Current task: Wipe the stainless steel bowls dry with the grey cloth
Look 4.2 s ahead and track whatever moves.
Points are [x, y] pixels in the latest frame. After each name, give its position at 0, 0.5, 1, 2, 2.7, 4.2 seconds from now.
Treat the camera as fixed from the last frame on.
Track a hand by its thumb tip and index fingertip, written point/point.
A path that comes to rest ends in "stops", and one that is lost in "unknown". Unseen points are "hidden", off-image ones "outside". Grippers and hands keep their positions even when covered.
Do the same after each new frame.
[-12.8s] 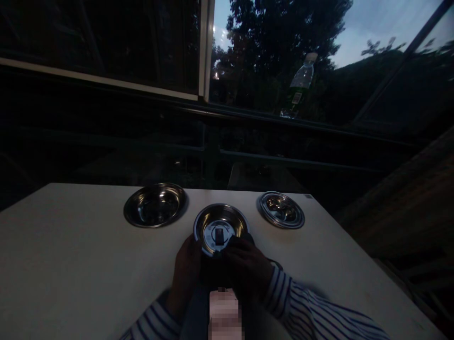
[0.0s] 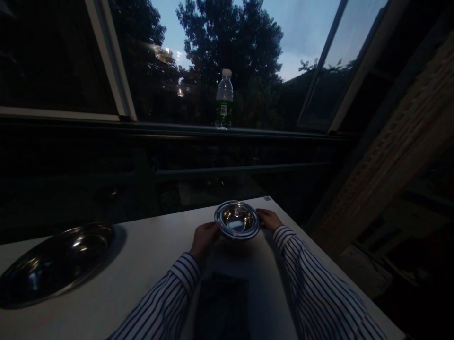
left hand: [223, 221]/[222, 227] [223, 223]/[222, 222] [223, 223]/[222, 221] [209, 280]/[207, 266] unknown
right hand: [252, 212]/[252, 211] [252, 214]/[252, 213] [253, 213]/[254, 211] [241, 274]/[238, 260] [196, 328]/[187, 308] [155, 272]/[152, 277]

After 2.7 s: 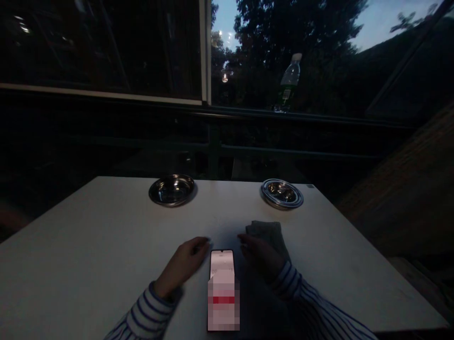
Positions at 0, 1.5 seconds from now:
right hand: [243, 249]/[236, 238] [218, 210]/[215, 213]

